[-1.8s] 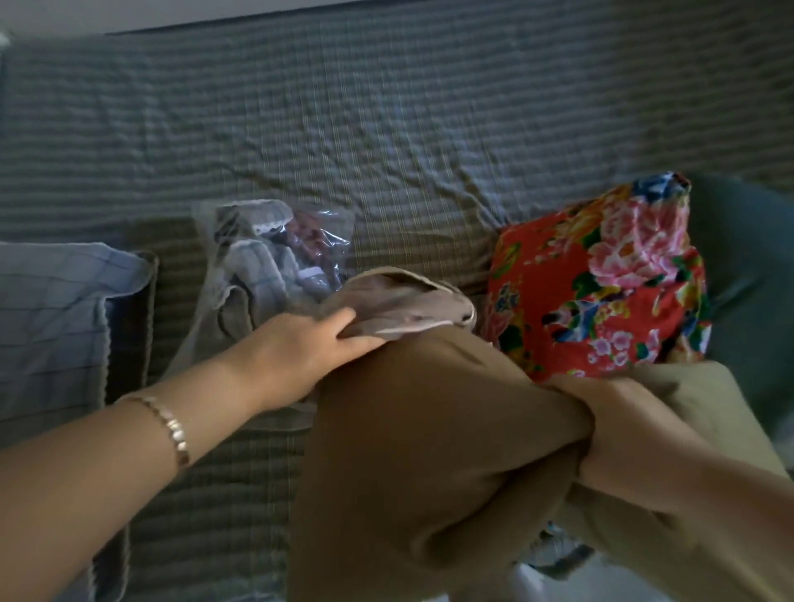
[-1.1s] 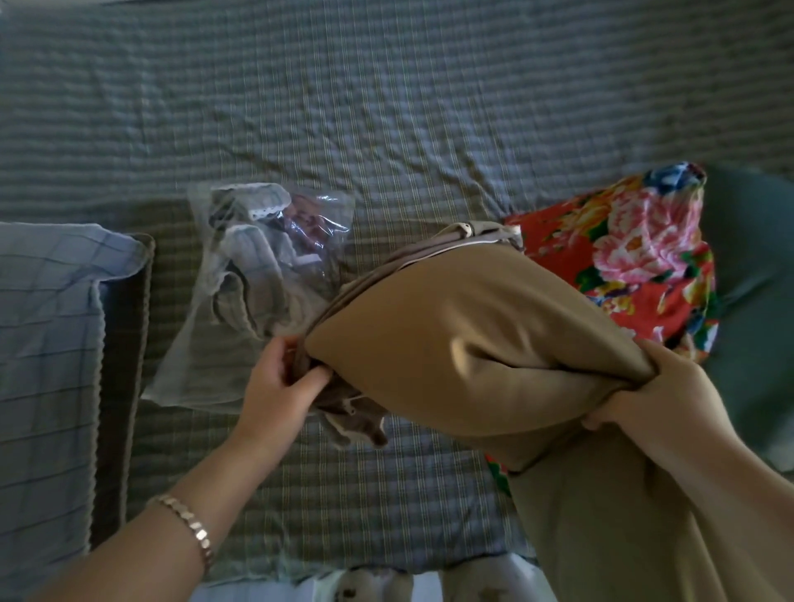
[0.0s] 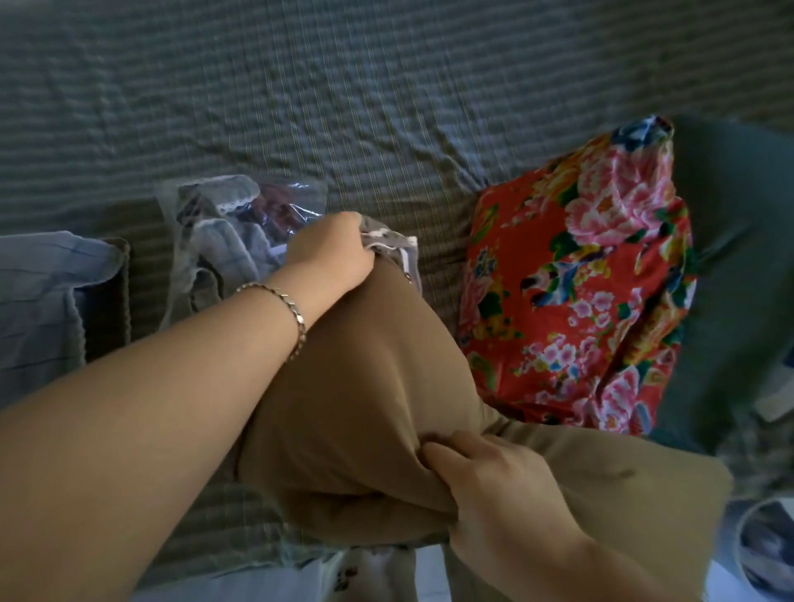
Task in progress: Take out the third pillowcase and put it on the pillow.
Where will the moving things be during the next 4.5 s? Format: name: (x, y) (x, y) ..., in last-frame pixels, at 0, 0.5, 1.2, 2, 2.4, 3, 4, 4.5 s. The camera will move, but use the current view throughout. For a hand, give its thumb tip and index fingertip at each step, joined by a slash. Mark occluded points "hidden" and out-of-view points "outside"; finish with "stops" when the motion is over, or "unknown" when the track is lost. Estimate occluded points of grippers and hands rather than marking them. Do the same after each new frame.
tan pillow: (465, 434) (544, 422) (555, 476) (513, 453) (505, 501) (388, 508) (390, 467) (405, 455)
brown plaid pillowcase: (385, 248) (400, 287) (433, 286) (466, 306) (449, 346) (360, 303) (375, 343) (393, 338)
left hand: (362, 242)/(362, 244) (449, 324)/(471, 309) (470, 331)/(482, 320) (355, 368)/(350, 364) (456, 515)/(448, 483) (364, 387)/(378, 379) (332, 388)/(325, 394) (407, 279)/(381, 276)
right hand: (455, 550)/(414, 490) (526, 478)/(484, 421) (530, 394)/(507, 333) (535, 409)/(560, 366) (538, 398)/(552, 378) (389, 412)/(422, 371) (469, 381)/(474, 374) (464, 347)/(473, 348)

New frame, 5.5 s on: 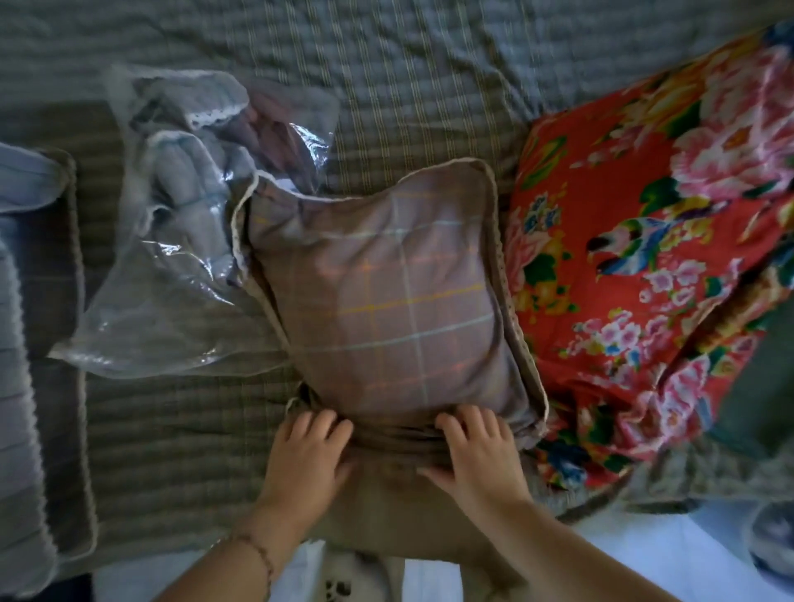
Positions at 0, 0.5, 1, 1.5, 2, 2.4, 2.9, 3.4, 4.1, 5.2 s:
tan pillow: (397, 490) (394, 509) (367, 498) (372, 581) (358, 445) (349, 436) (375, 445) (375, 449) (372, 476) hidden
brown plaid pillowcase: (391, 304) (387, 325) (392, 309) (350, 276) (388, 291) (380, 279) (414, 299) (396, 293) (385, 289) (380, 356)
left hand: (356, 481)/(347, 447) (315, 404)/(316, 429) (336, 363)/(330, 368) (518, 363)/(502, 379) (328, 241)/(323, 225) (320, 257)/(312, 268) (458, 226)/(426, 209) (429, 181)/(399, 190) (348, 426)/(350, 392) (309, 361)/(286, 370)
right hand: (421, 490)/(441, 442) (451, 481)/(458, 453) (389, 423)/(446, 386) (500, 401)/(495, 387) (429, 269)/(443, 245) (419, 283)/(429, 286) (420, 359)/(430, 354) (459, 397)/(460, 395) (419, 411)/(415, 392) (388, 436)/(458, 407)

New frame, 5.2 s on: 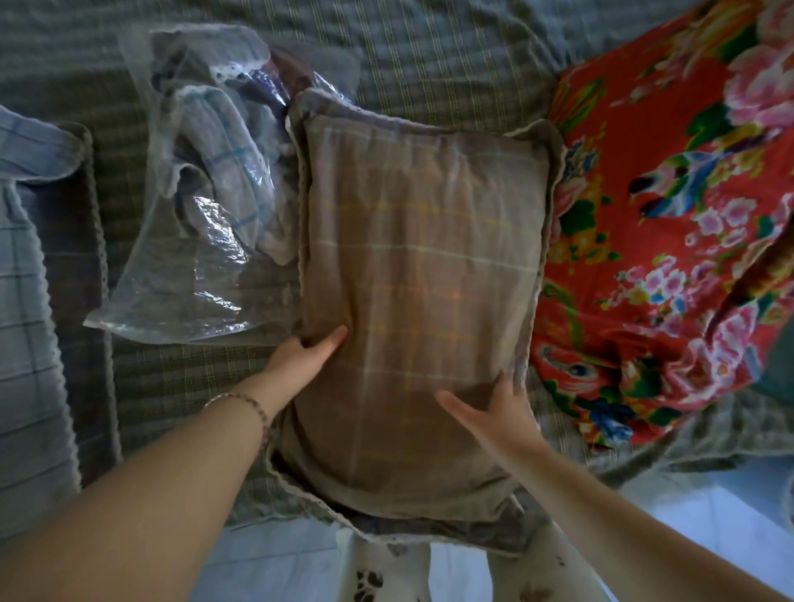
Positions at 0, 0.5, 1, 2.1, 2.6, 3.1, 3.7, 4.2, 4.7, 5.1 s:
tan pillow: hidden hidden (396, 404) (397, 468) (394, 460) (415, 333) (407, 336) (421, 285) (418, 293) (421, 312)
brown plaid pillowcase: (416, 317) (387, 271) (452, 274) (461, 294) (457, 295) (431, 143) (418, 197) (415, 189) stops
left hand: (344, 323)/(318, 338) (391, 272)/(385, 233) (613, 444)/(620, 446) (312, 452)/(322, 463) (387, 168)/(358, 221) (338, 64)/(294, 48) (366, 387)/(378, 352) (387, 358)/(371, 323) (381, 396)/(375, 387) (312, 321)/(296, 320)
right hand: (432, 392)/(498, 367) (353, 152)/(441, 211) (609, 243)/(600, 243) (510, 481)/(490, 448) (501, 233)/(569, 238) (552, 61)/(582, 1) (485, 369)/(514, 355) (512, 249)/(516, 236) (516, 271)/(525, 254) (541, 303)/(544, 287)

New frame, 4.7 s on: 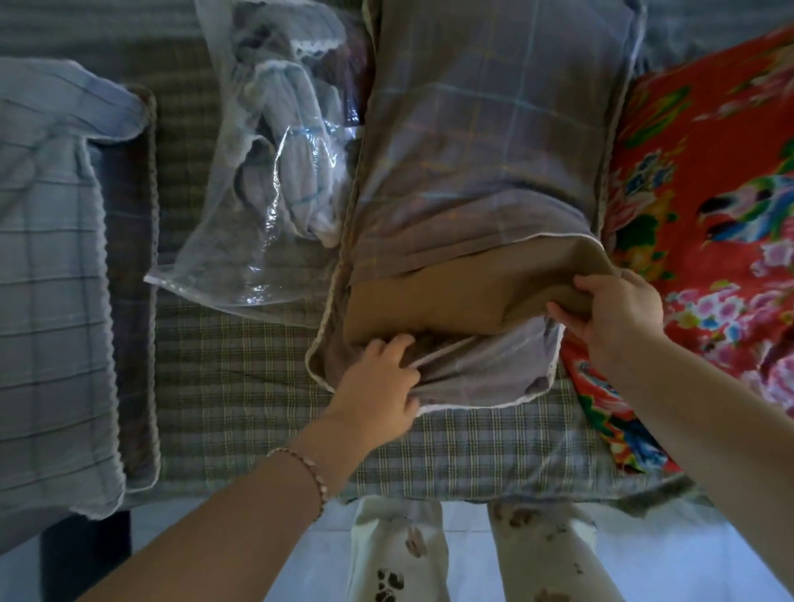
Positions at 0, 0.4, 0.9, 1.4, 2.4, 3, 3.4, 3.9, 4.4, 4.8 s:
tan pillow: (465, 292) (463, 311) (442, 314) (494, 323) hidden hidden hidden hidden hidden hidden
left hand: (417, 390)/(411, 380) (355, 307)/(336, 304) (510, 421)/(493, 405) (538, 366)/(517, 356) (365, 278)/(360, 281) (351, 266)/(351, 273) (348, 259)/(356, 271) (336, 275)/(307, 290) (483, 337)/(479, 314) (394, 289)/(388, 270)
right hand: (574, 280)/(584, 263) (594, 316)/(597, 300) (488, 299)/(500, 295) (553, 379)/(588, 409) (564, 304)/(564, 308) (371, 304)/(370, 286) (356, 278)/(360, 276) (449, 282)/(442, 297) (624, 322)/(622, 330) (580, 311)/(574, 336)

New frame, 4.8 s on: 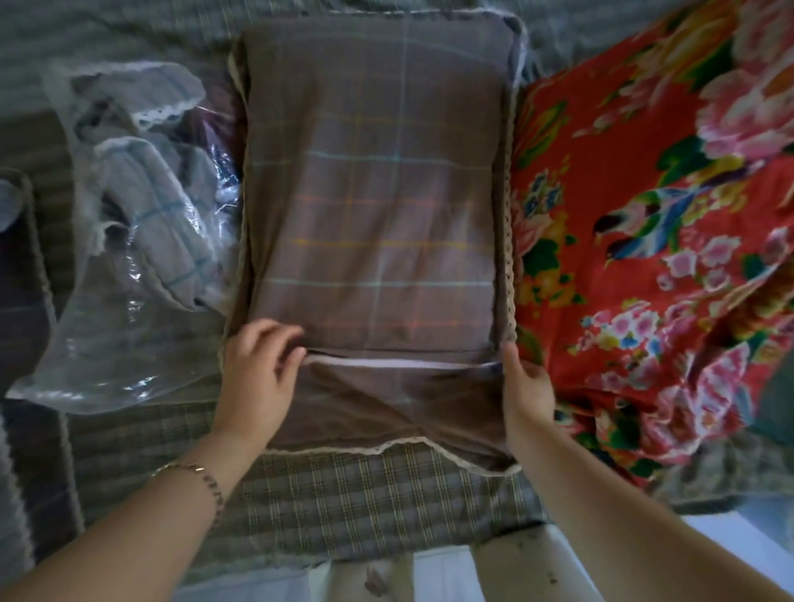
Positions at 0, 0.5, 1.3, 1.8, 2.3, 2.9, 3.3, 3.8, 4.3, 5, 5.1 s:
brown plaid pillowcase: (378, 236) (400, 246) outside outside outside (16, 328) outside (44, 376) (32, 363) (41, 361) (47, 349)
left hand: (298, 353)/(290, 333) (266, 313)/(246, 335) unknown
right hand: (500, 343)/(504, 364) (449, 350)/(461, 341) unknown

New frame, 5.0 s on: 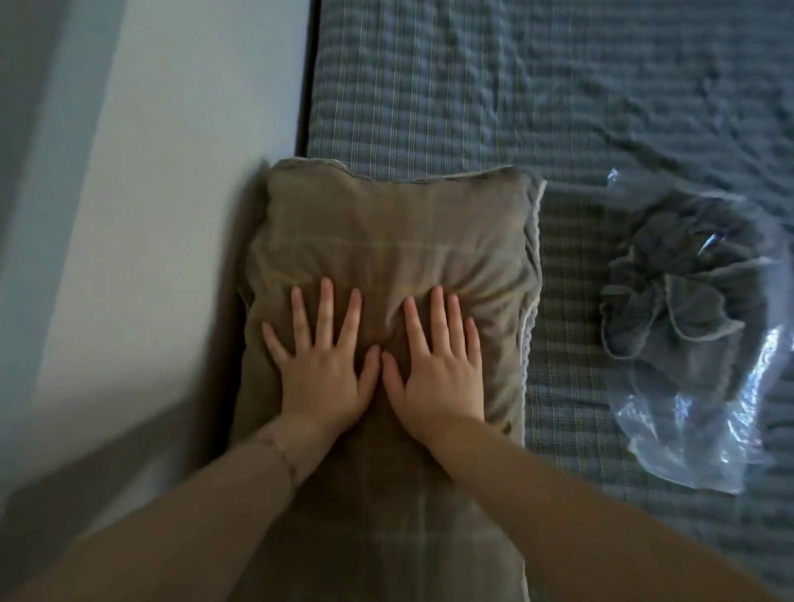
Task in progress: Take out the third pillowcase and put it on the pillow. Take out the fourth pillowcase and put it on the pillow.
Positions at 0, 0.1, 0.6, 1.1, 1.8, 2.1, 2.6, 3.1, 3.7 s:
brown plaid pillowcase: (391, 379) (390, 367) (383, 376) (382, 373) (372, 384) (343, 353) stops
clear plastic bag of pillowcases: (692, 325) (692, 325) (692, 325) (692, 325) (692, 325) (692, 325) (692, 325) (697, 333) (742, 316)
left hand: (375, 348)/(354, 293) (376, 325)/(354, 270) (360, 449)/(301, 387) (188, 597)/outside (458, 575)/(467, 488) outside outside (777, 446)/outside outside
right hand: (383, 352)/(408, 296) (386, 332)/(412, 274) (405, 438)/(453, 385) (518, 582)/(490, 588) outside/(520, 589) outside outside outside outside

